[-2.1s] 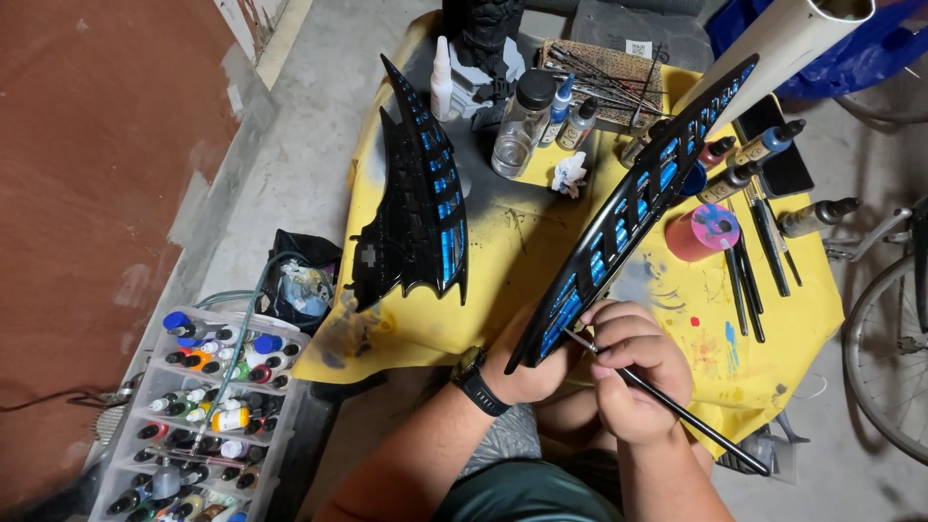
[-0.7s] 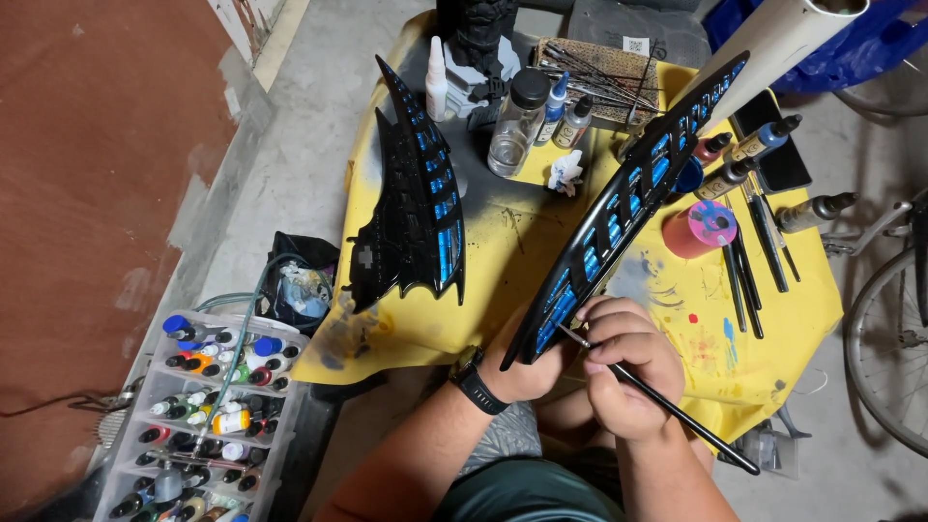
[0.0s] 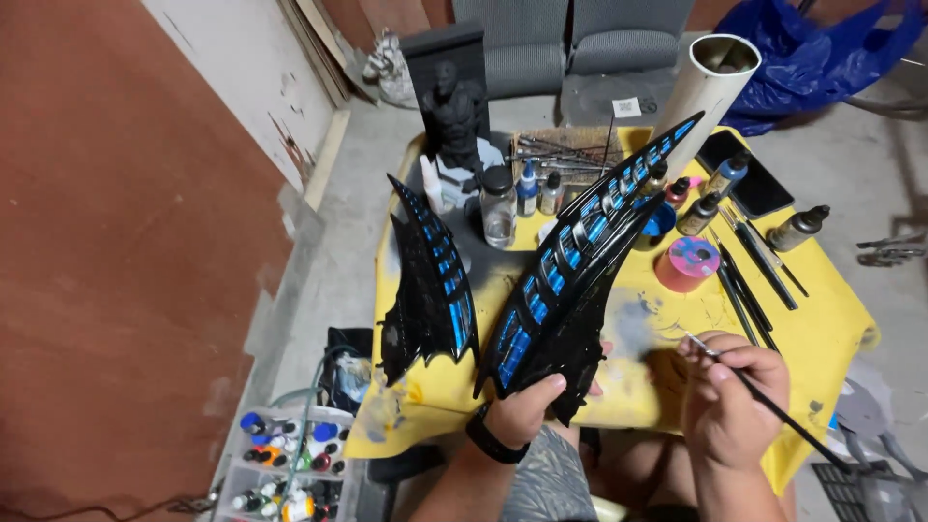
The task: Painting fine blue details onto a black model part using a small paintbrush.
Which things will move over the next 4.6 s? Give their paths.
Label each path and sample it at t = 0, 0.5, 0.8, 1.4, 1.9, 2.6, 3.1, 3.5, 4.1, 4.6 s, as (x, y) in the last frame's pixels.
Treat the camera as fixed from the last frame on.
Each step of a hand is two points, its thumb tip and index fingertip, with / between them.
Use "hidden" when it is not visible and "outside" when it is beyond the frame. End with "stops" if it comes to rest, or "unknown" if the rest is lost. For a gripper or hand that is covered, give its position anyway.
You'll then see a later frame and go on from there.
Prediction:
black and blue wing-shaped model part: (573, 283) (572, 282) (568, 282) (588, 320) (588, 342) (571, 341) (575, 310) (577, 287) (563, 285) (560, 283)
small black paintbrush: (768, 405) (794, 393) (796, 391) (811, 405) (724, 394) (764, 416) (830, 391) (819, 380) stops
left hand: (568, 373)/(593, 344) (558, 372)/(599, 385) (554, 370)/(598, 371) (609, 429)/(608, 395) (621, 461)/(600, 397) (593, 444)/(614, 428) (574, 427)/(620, 438) (576, 388)/(610, 384) (568, 389)/(595, 371) (576, 393)/(602, 385)
right hand: (711, 371)/(724, 364) (743, 359)/(752, 350) (744, 360)/(750, 353) (752, 370)/(764, 365) (658, 346)/(671, 347) (694, 367)/(708, 363) (783, 348)/(794, 339) (774, 337)/(781, 332) stops

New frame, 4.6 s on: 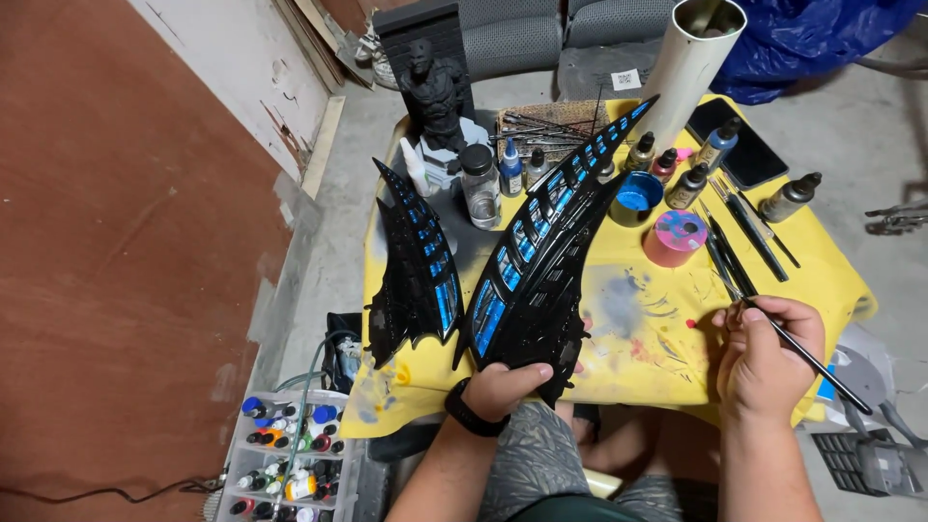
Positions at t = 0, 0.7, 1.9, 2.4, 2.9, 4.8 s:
black and blue wing-shaped model part: (539, 261) (558, 263) (561, 267) (567, 266) (560, 275) (636, 390)
small black paintbrush: (800, 349) (794, 346) (790, 350) (794, 353) (783, 343) outside
left hand: (556, 370)/(582, 362) (551, 370)/(575, 365) (558, 374)/(577, 351) (554, 378)/(581, 346) (551, 378)/(560, 381) unknown
right hand: (749, 311)/(763, 306) (750, 314)/(763, 310) (744, 314)/(755, 311) (747, 314)/(755, 310) (738, 315)/(744, 308) outside

